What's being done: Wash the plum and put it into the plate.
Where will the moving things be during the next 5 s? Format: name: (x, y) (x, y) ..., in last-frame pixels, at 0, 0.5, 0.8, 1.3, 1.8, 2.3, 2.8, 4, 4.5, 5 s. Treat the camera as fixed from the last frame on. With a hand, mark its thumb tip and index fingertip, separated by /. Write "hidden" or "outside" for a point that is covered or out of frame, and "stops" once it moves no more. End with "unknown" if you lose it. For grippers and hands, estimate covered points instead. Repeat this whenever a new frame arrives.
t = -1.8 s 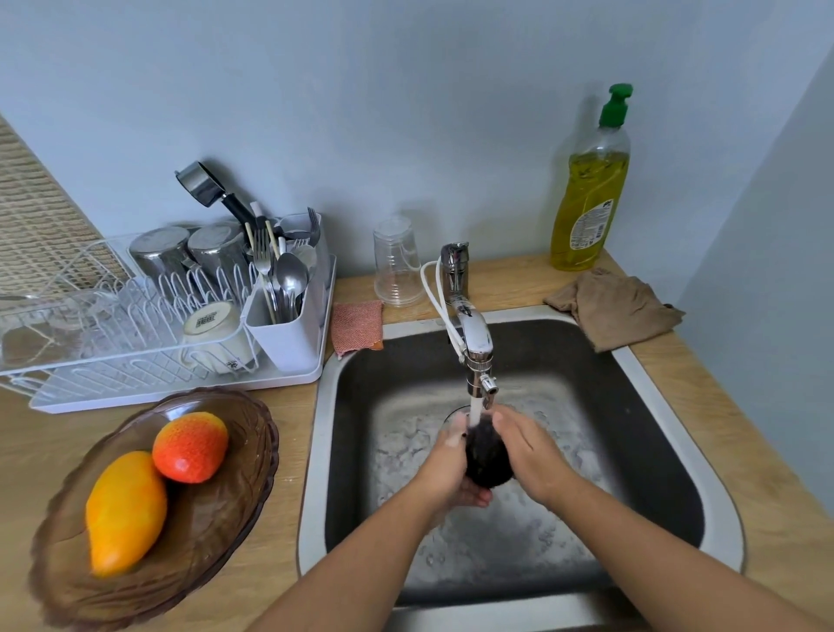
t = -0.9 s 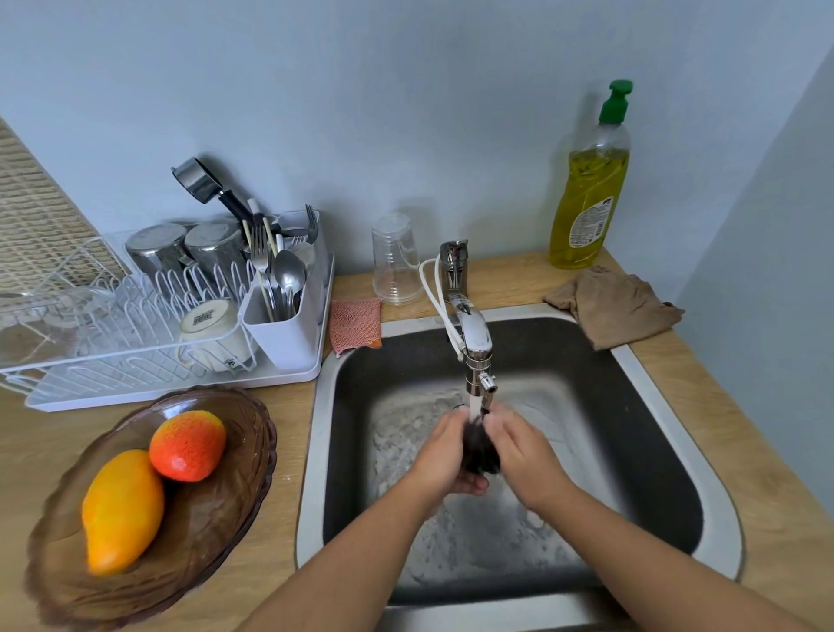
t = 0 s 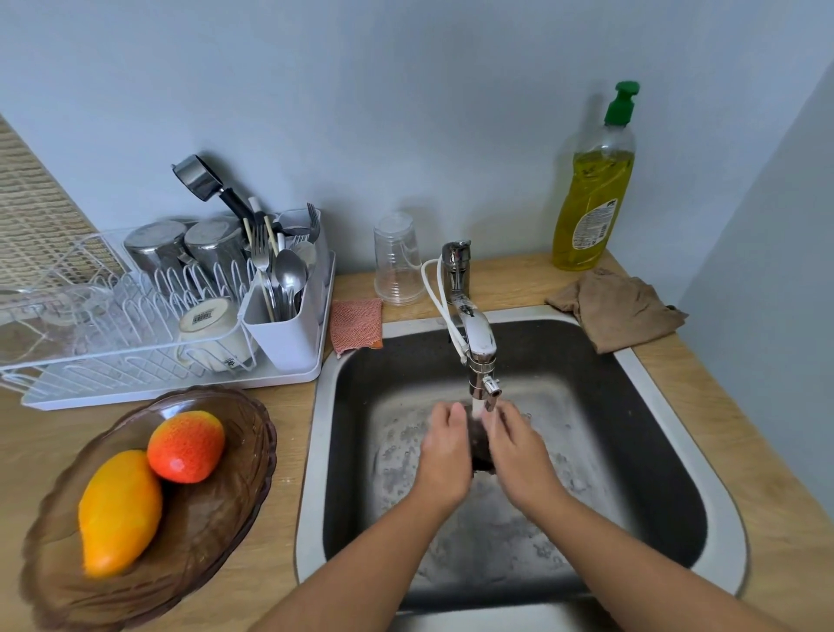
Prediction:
dark purple plum: (480, 446) (468, 448) (487, 441) (474, 439) (465, 431) (503, 425) (480, 441) (492, 475) (569, 446) (574, 439)
left hand: (464, 402)/(476, 418) (445, 408)/(469, 442) (479, 414)/(467, 405) (461, 409)/(478, 420) (453, 407)/(495, 430) (473, 409)/(484, 432) (452, 406)/(474, 435) (492, 503)/(474, 460) (573, 475)/(558, 425) (563, 465)/(558, 414)
right hand: (490, 405)/(475, 417) (476, 413)/(461, 422) (497, 405)/(477, 432) (488, 407)/(476, 421) (475, 425)/(475, 415) (514, 393)/(500, 421) (486, 400)/(479, 422) (512, 475)/(492, 447) (589, 475)/(582, 421) (589, 469)/(592, 415)

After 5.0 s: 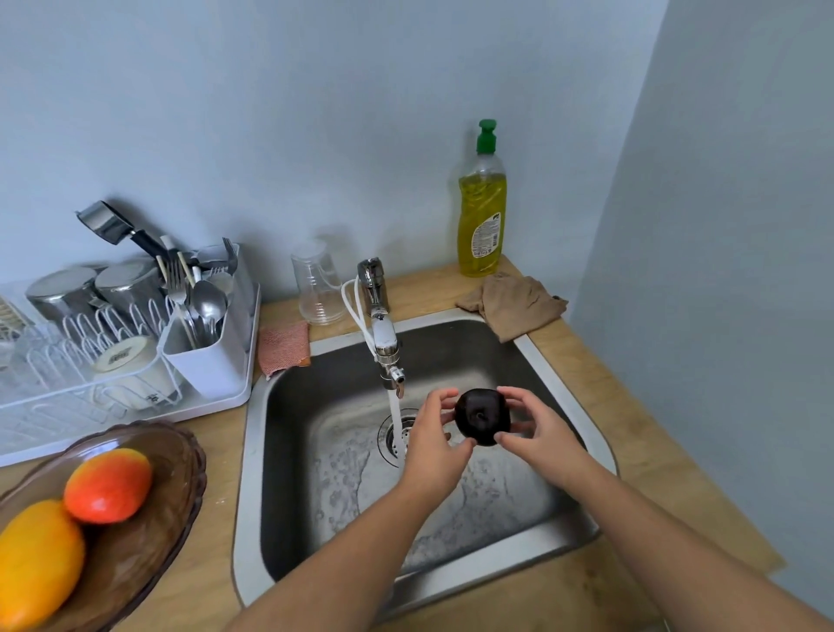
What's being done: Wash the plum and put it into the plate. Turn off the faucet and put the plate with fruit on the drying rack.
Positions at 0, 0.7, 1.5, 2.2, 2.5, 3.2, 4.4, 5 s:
dark purple plum: (481, 414) (472, 452) (131, 488) (125, 548) stops
left hand: (474, 438)/(463, 394) (471, 471)/(458, 434) (125, 520)/(92, 482) (101, 510)/(85, 472) (248, 362)/(243, 331) (388, 324)/(393, 309) (204, 347)/(197, 326) outside
right hand: (494, 437)/(493, 391) (491, 461)/(482, 431) (147, 495)/(139, 459) (156, 474)/(149, 439) (267, 300)/(266, 271) (383, 265)/(370, 265) (253, 267)/(230, 277) (180, 494)/(186, 432)

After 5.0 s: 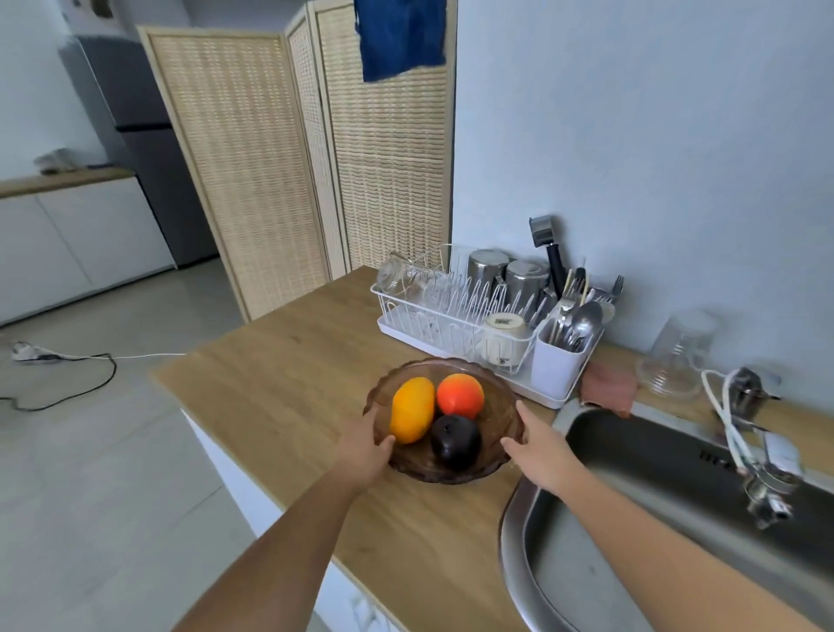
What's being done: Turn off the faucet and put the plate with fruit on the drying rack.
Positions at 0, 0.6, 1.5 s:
dark purple plum: (455, 440) (442, 337) (494, 301)
brown glass plate: (444, 420) (434, 321) (484, 284)
left hand: (392, 436)/(377, 405) (366, 324)/(367, 302) (449, 289)/(435, 273)
right hand: (501, 438)/(519, 400) (494, 340)/(491, 319) (532, 303)/(547, 287)

